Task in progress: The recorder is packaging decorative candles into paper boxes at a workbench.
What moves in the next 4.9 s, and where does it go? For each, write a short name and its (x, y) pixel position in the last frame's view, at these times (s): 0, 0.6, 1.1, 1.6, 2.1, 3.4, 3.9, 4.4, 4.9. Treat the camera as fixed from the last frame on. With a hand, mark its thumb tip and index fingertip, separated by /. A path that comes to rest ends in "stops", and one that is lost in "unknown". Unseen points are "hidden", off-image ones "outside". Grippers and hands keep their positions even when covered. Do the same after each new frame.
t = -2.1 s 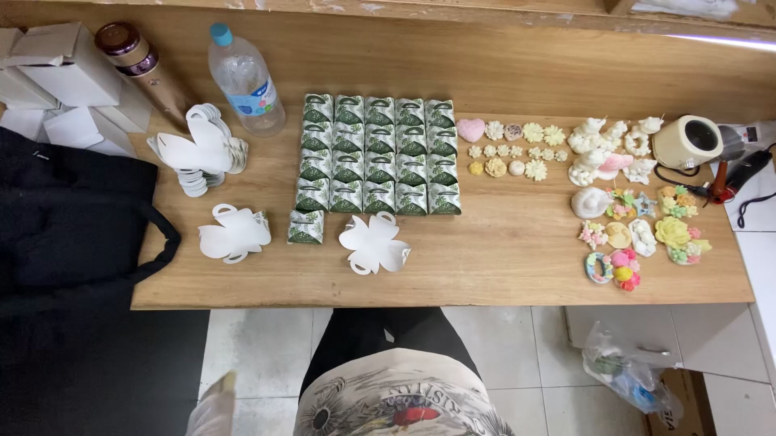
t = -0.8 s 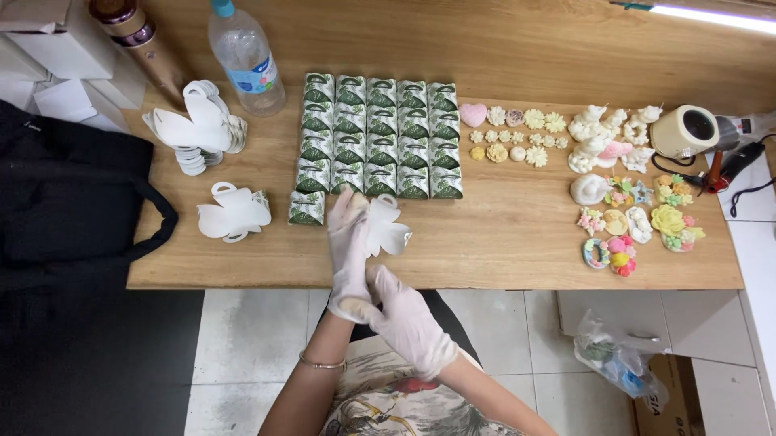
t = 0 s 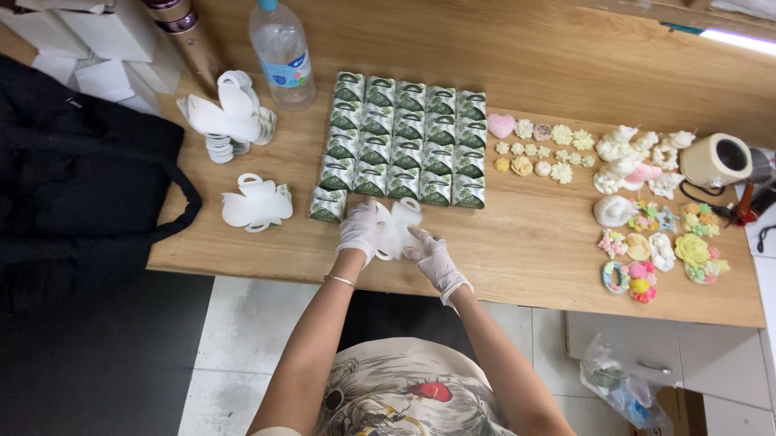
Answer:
unfolded white paper box: (394, 229) (255, 203) (248, 205) (254, 211) stops
green leaf-patterned paper box: (327, 203) (327, 203) (327, 203) (322, 202) (376, 241) (407, 259) (423, 259) (417, 258) (411, 256)
left hand: (380, 219)/(371, 199) (214, 205)/(206, 204) (216, 211)/(193, 192) (207, 229)/(160, 208) (376, 267)/(354, 209) (404, 279)/(400, 239) (424, 264)/(413, 234) (409, 257)/(402, 244) (386, 254)/(390, 241)
right hand: (408, 250)/(412, 229) (310, 210)/(300, 182) (294, 216)/(271, 183) (330, 211)/(334, 178) (392, 248)/(387, 224) (423, 253)/(425, 241) (444, 255)/(445, 253) (409, 258)/(416, 248) (415, 263)/(428, 252)

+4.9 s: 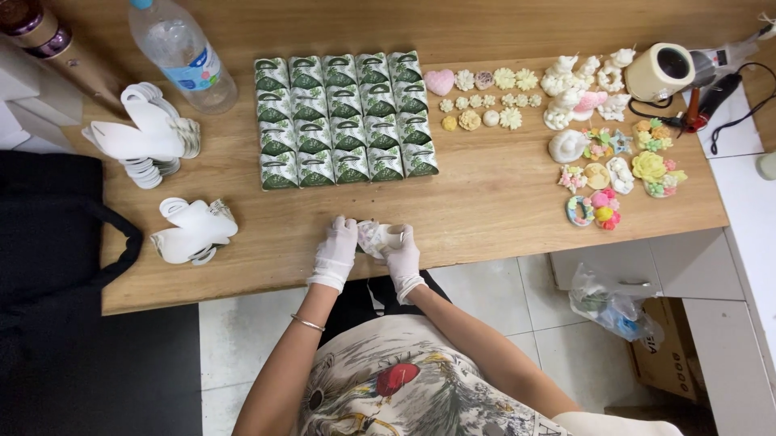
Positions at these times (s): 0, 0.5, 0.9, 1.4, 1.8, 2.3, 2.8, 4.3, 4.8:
green leaf-patterned paper box: (373, 239) (369, 242) (361, 239) (360, 241) (358, 236) (361, 240) (327, 264) stops
clear printed plastic bag: (375, 236) (375, 236) (375, 236) (375, 236) (360, 237) (368, 234) (380, 219) (374, 275) (396, 263)
white and purple daisy candle: hidden (367, 233) (367, 233) (367, 233) (367, 233) (368, 233) (381, 208) (369, 258) (371, 244)
left hand: (347, 242)/(348, 229) (348, 228)/(339, 222) (326, 226)/(319, 228) (339, 243)/(343, 232) (359, 276)/(364, 271) (355, 273)/(358, 255) (347, 227)/(355, 218) (402, 278)/(354, 201) (372, 274)/(376, 220)
right hand: (378, 245)/(388, 231) (380, 246)/(390, 232) (386, 246)/(394, 226) (395, 230)/(401, 212) (361, 253)/(354, 218) (363, 239)/(373, 215) (387, 224)/(392, 197) (388, 265)/(377, 235) (431, 212)/(423, 220)

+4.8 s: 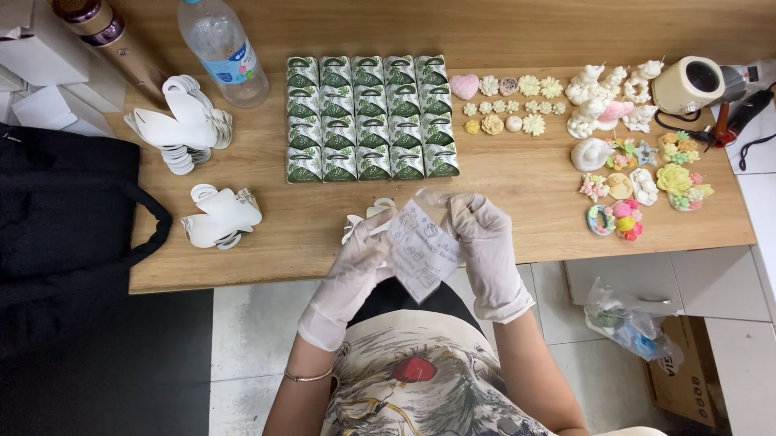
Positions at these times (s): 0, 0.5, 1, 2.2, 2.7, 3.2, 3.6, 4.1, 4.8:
clear printed plastic bag: (418, 249) (398, 226) (373, 226) (346, 250) (395, 284) (386, 281) (382, 270) (386, 271) (391, 274)
white and purple daisy candle: (393, 233) (395, 221) (361, 218) (427, 214) (418, 217) (420, 212) (415, 213) (416, 217) (420, 226)
left hand: (393, 262)/(397, 213) (361, 196)/(403, 193) (329, 233)/(326, 180) (314, 206)/(316, 174) (421, 254)/(400, 188) (405, 246)/(393, 188) (394, 227)/(389, 195) (385, 221)/(386, 194) (404, 233)/(400, 203)
right hand: (452, 206)/(444, 214) (431, 263)/(411, 245) (419, 253)/(417, 245) (439, 228)/(437, 193) (431, 233)/(435, 198) (437, 225)/(442, 209) (425, 239)/(432, 188) (436, 236)/(442, 211) (447, 221)/(432, 197)

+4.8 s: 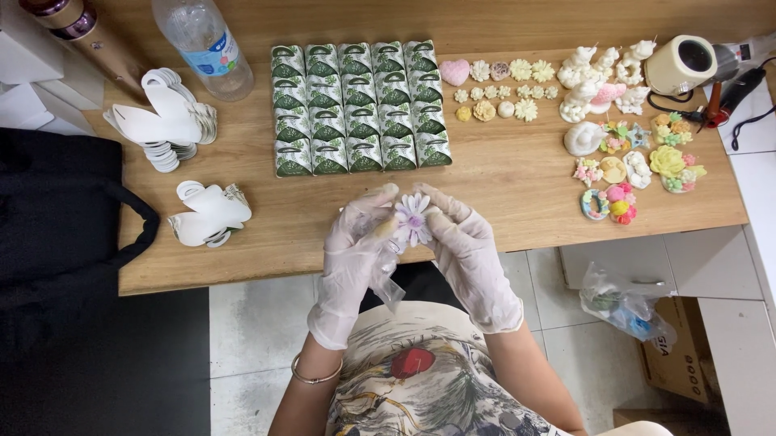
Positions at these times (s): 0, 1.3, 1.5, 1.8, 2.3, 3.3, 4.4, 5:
clear printed plastic bag: (384, 269) (382, 261) (389, 265) (383, 264) (383, 270) (404, 257) (354, 254) (371, 249)
white and purple daisy candle: (412, 219) (406, 208) (413, 204) (409, 203) (412, 209) (433, 210) (472, 141) (456, 144)
left hand: (396, 227)/(392, 196) (388, 223)/(374, 195) (397, 234)/(378, 186) (407, 239)/(385, 184) (392, 229)/(387, 194) (440, 237)/(416, 185) (345, 249)/(347, 228) (360, 237)/(355, 224)
right hand: (439, 214)/(424, 189) (434, 215)/(427, 191) (435, 216)/(433, 190) (442, 215)/(440, 193) (438, 218)/(440, 181) (451, 212)/(424, 202) (481, 141)/(478, 140) (461, 144)/(465, 149)

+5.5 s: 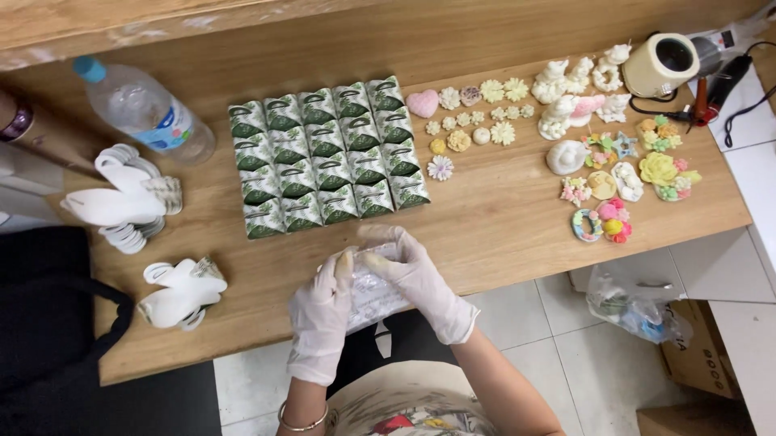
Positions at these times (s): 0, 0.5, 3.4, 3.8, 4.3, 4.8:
clear printed plastic bag: (373, 285) (377, 321) outside outside hidden hidden
left hand: (347, 262)/(347, 256) (370, 312)/(336, 251) unknown
right hand: (376, 251)/(373, 228) (369, 288)/(361, 275) outside outside outside outside

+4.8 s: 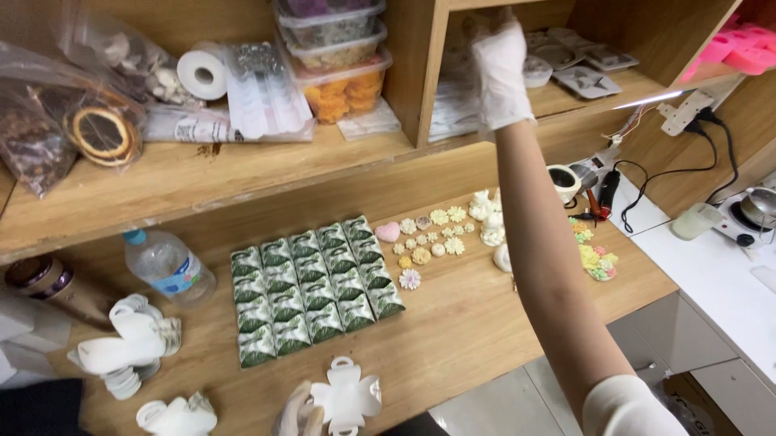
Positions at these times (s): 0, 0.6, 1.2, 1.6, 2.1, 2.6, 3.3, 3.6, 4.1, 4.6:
green leaf-patterned paper box: (346, 397) (346, 397) (241, 403) (175, 413) (176, 406) stops
green leaf-patterned paper box: (257, 349) (257, 349) (257, 349) (257, 349) (257, 349) (264, 328) (342, 372) (354, 372) stops
left hand: (316, 409)/(303, 389) (301, 380)/(287, 370) (194, 421)/(183, 409) (142, 435)/(126, 422) (146, 417)/(129, 393) (267, 349)/(252, 309) (348, 389)/(333, 363) (367, 383)/(347, 358) (363, 376)/(349, 358) (370, 388)/(349, 355)
right hand: (477, 34)/(481, 17) (380, 322)/(381, 315) (340, 397)/(334, 350) (360, 399)/(348, 366) (366, 400)/(357, 376) (363, 405)/(355, 391) (345, 390)/(344, 359) (350, 386)/(346, 352) (356, 368)/(351, 354) (363, 358)/(362, 346)

